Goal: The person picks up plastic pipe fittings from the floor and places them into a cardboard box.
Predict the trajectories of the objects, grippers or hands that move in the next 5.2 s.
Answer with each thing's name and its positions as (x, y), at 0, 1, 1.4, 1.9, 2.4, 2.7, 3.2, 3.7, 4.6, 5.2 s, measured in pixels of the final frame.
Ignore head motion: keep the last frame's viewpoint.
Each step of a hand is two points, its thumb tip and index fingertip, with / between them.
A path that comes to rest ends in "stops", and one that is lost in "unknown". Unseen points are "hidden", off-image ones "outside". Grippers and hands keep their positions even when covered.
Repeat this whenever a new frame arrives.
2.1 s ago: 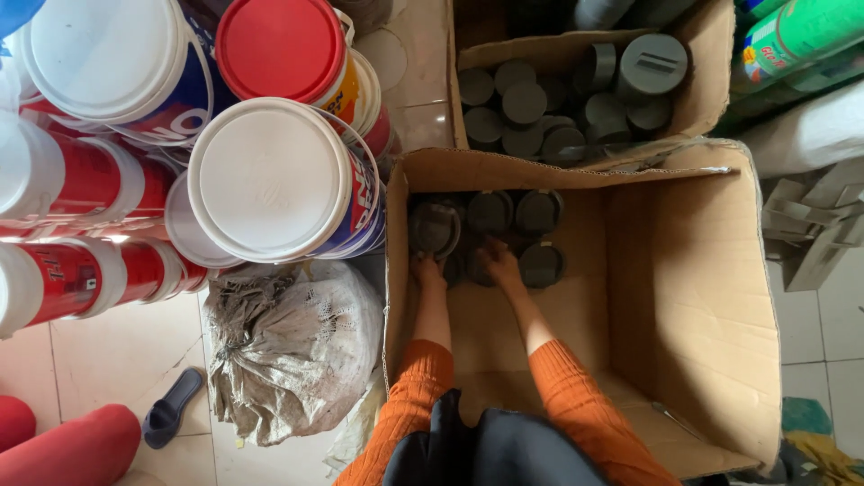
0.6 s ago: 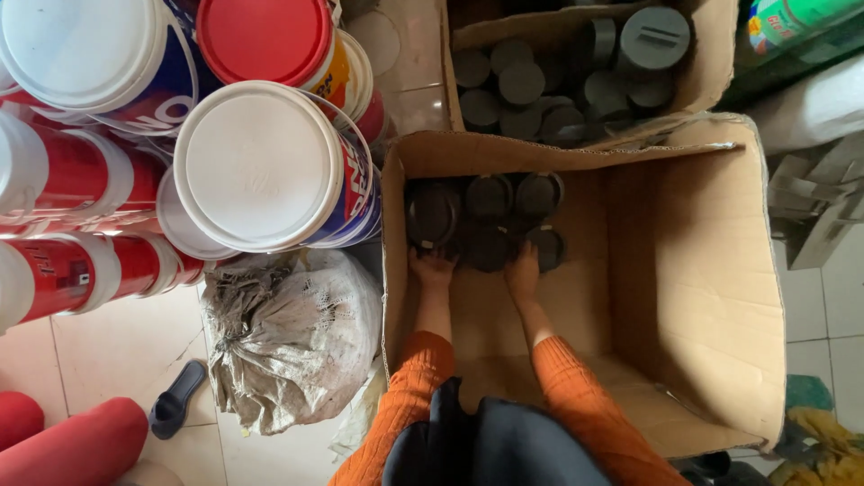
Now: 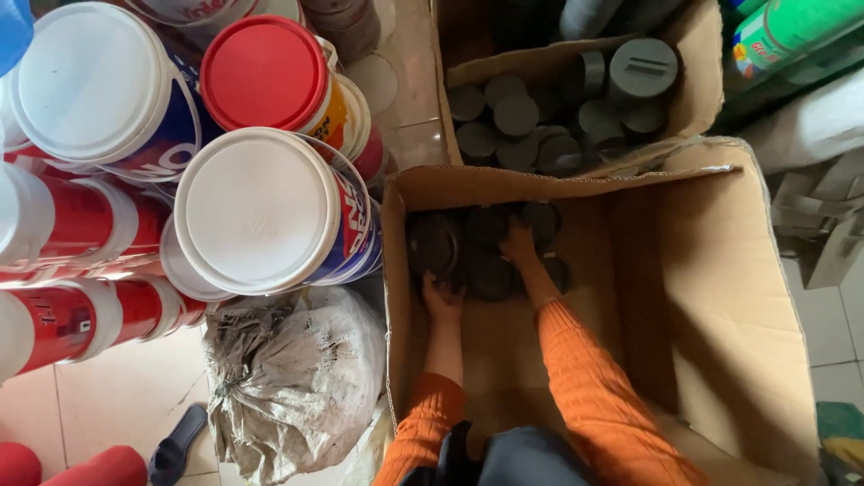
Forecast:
dark grey plastic pipe cap: (487, 227) (507, 251) (474, 265) (481, 295) (436, 255) (430, 250) (432, 241) (483, 253) (436, 236) (433, 226)
left hand: (430, 267)/(435, 269) (436, 268)/(440, 265) (418, 281)/(447, 268) (428, 248)/(429, 255) (425, 271)/(436, 263) (433, 272)/(441, 265) (443, 264)/(446, 259) (479, 281)/(455, 259) (401, 251)/(429, 262) (448, 246)/(429, 255)
right hand: (498, 234)/(507, 215) (531, 247)/(541, 248) (502, 275)/(515, 276) (482, 294)/(496, 274) (441, 269)/(452, 277) (432, 264)/(447, 266) (451, 252)/(460, 236) (490, 276)/(508, 217) (437, 239)/(472, 231) (467, 234)/(482, 221)

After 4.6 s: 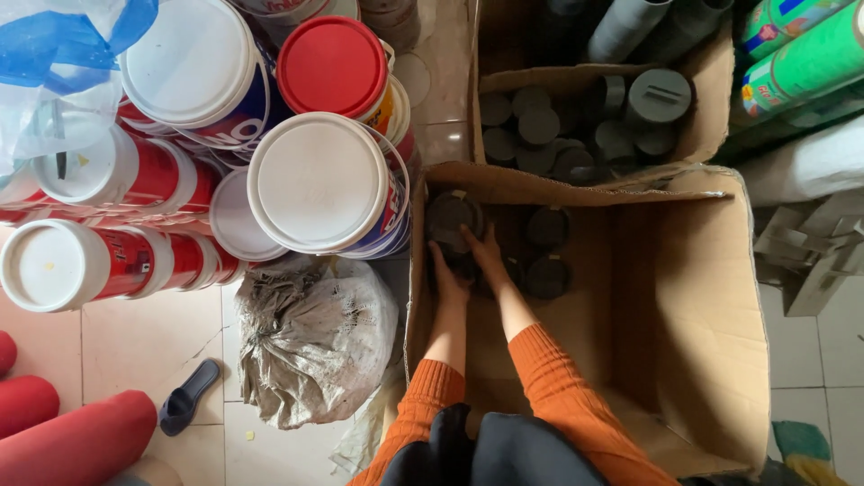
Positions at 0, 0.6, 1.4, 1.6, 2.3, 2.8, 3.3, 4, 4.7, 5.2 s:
dark grey plastic pipe cap: (452, 221) (446, 215) (445, 227) (442, 224) (439, 217) hidden hidden (496, 219) stops
left hand: (427, 225)/(448, 241) (463, 231)/(444, 238) (437, 226)/(437, 246) (440, 233)/(434, 254) (465, 235)/(458, 207) (451, 276)/(451, 240) (449, 271)/(448, 237) (452, 263)/(453, 236) stops
right hand: (458, 220)/(489, 218) (485, 219)/(499, 211) (553, 225)/(560, 206) (482, 218)/(492, 218) (493, 257)/(502, 252) (469, 260)/(490, 246) (477, 230)/(476, 235) (526, 223)/(530, 224) (557, 241)/(587, 227) (568, 256)/(578, 259)

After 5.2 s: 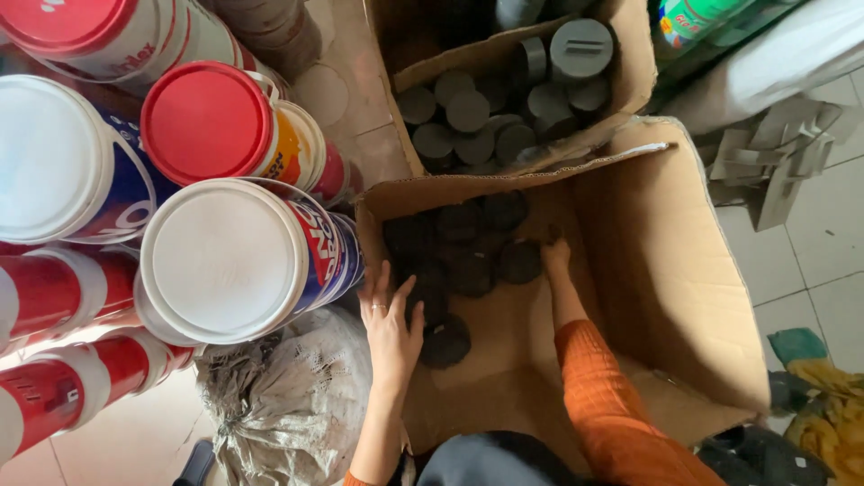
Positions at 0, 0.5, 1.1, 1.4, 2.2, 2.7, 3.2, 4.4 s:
dark grey plastic pipe cap: (425, 290) (425, 290) (425, 290) (425, 290) (425, 290) (425, 290) (425, 290) (430, 319)
dark grey plastic pipe cap: (443, 340) (443, 340) (443, 340) (443, 340) (443, 340) (443, 340) (445, 347) (442, 407)
left hand: (421, 304)/(414, 278) (420, 306)/(413, 281) (424, 309)/(419, 288) (472, 412)/(472, 390) (488, 455)/(478, 432) (451, 411)/(448, 390) (438, 374)/(440, 358) (437, 380)/(439, 362)
right hand: (541, 239)/(552, 238) (531, 275)/(546, 253) (560, 308)/(553, 286) (581, 379)/(570, 346) (579, 391)/(573, 369) (507, 318)/(503, 300) (439, 342)/(435, 324) (431, 316)/(429, 301)

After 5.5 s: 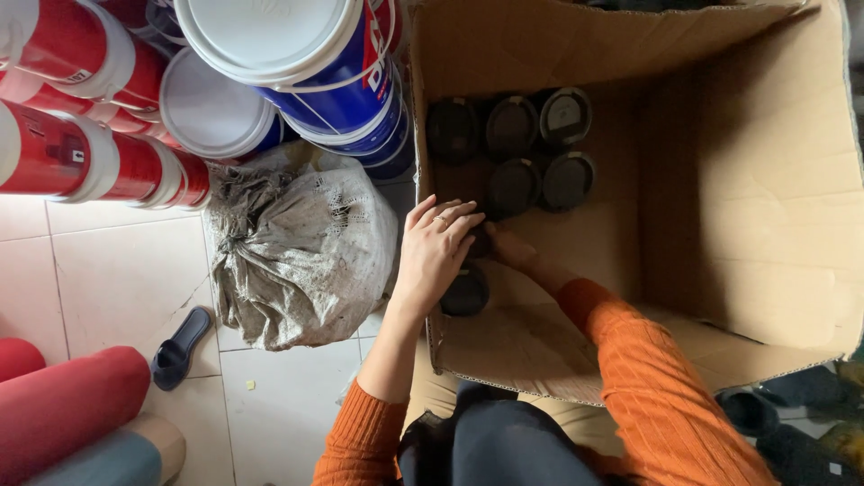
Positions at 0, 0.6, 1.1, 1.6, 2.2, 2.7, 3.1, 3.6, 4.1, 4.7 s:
dark grey plastic pipe cap: (567, 181) (567, 181) (567, 181) (567, 181) (567, 181) (567, 181) (567, 181) (567, 181) (569, 172) (539, 215)
dark grey plastic pipe cap: (513, 186) (513, 186) (513, 186) (513, 186) (514, 179) (506, 210) (518, 245) (516, 283) stops
right hand: (479, 250)/(480, 221) (506, 220)/(509, 222) (476, 223)/(479, 223) (483, 215)/(486, 220) (487, 213)/(491, 210) (522, 191)/(522, 197) (521, 210)/(526, 219) (520, 256)/(520, 259) (547, 190)/(545, 176) (549, 197)/(543, 193)

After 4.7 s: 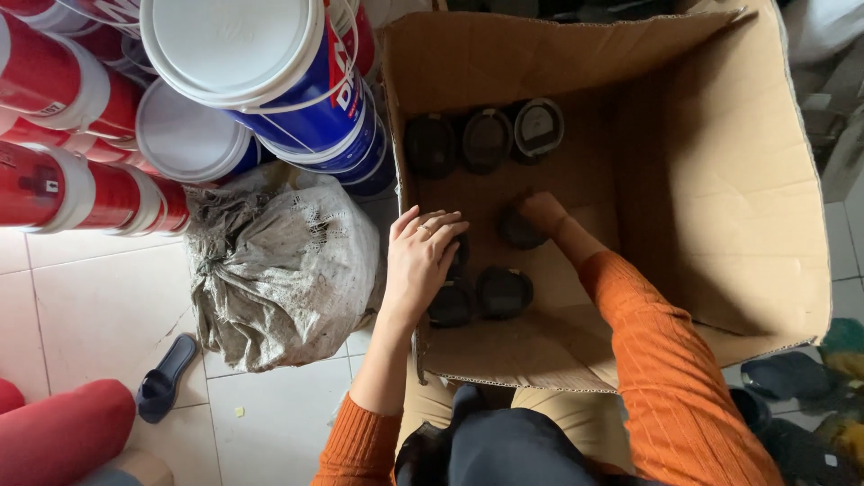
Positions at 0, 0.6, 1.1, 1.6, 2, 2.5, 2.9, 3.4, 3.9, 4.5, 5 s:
dark grey plastic pipe cap: (486, 139) (486, 139) (482, 134) (480, 147) (470, 220) (440, 313) (441, 309) (451, 288) (451, 288) (449, 294) (471, 309)
dark grey plastic pipe cap: (521, 224) (494, 241) stops
dark grey plastic pipe cap: (452, 252) (452, 252) (452, 252) (452, 252) (452, 252) (452, 252) (452, 252) (452, 252) (445, 229) (441, 241) (439, 248)
left hand: (460, 243)/(468, 224) (459, 243)/(466, 223) (450, 230)/(462, 214) (423, 231)/(453, 203) (428, 227)/(451, 204) (433, 229)/(458, 213) (434, 228)/(459, 214) (435, 226)/(460, 213) (438, 224)/(463, 210) (438, 235)/(456, 221) (480, 263)/(480, 249)
right hand: (529, 206)/(523, 202) (495, 219)/(495, 218) (502, 119)/(499, 106) (506, 137)/(498, 128) (486, 204)/(481, 189) (447, 305)/(439, 297) (448, 312)/(437, 289) (505, 184)/(510, 176) (446, 231)/(451, 229) (468, 283)/(453, 269) (473, 325)/(472, 304)

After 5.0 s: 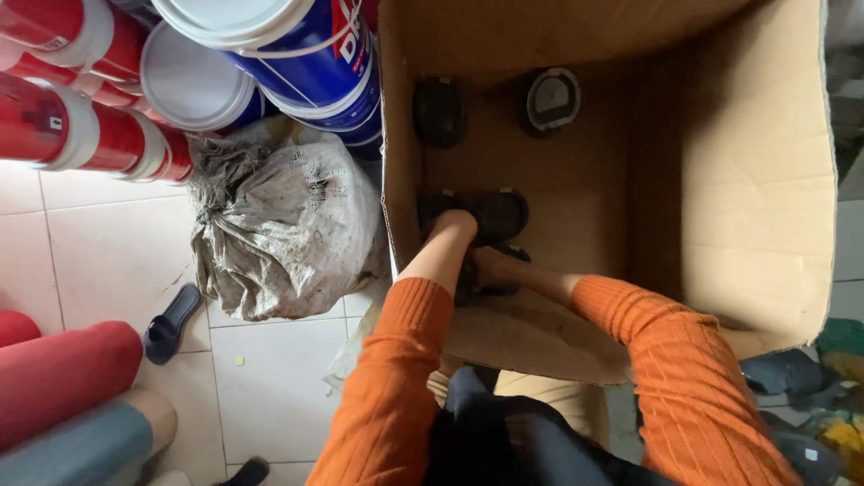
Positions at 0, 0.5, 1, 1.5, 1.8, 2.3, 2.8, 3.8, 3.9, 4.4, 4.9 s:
dark grey plastic pipe cap: (463, 277) (462, 267) (451, 246) (442, 250) (441, 256) (431, 253) hidden hidden hidden hidden hidden
dark grey plastic pipe cap: (552, 100) (552, 100) (544, 106) (549, 116) (467, 195) (432, 216) (435, 204) (438, 197) (442, 204) (437, 216) (443, 208)
dark grey plastic pipe cap: (439, 111) (439, 111) (439, 111) (439, 111) (439, 111) (439, 111) (439, 111) (441, 119) (450, 124) (513, 203) (499, 257)
left hand: (478, 234)/(479, 221) (472, 274)/(467, 267) (462, 263)/(453, 250) (468, 271)/(456, 255) (472, 280)/(458, 261) (469, 259)/(456, 254) (469, 260)/(461, 255) (467, 204)/(456, 192) (470, 204)/(462, 194) (461, 213)/(459, 196) (493, 234)/(462, 191)
right hand: (466, 295)/(467, 275) (498, 255)/(502, 258) (560, 93)/(568, 89) (578, 118)/(586, 112) (488, 181)/(498, 178) (458, 230)/(446, 210) (462, 209)/(451, 205) (483, 133)/(485, 132) (485, 131)/(489, 129) (545, 200)/(544, 196) (527, 284)/(517, 257)

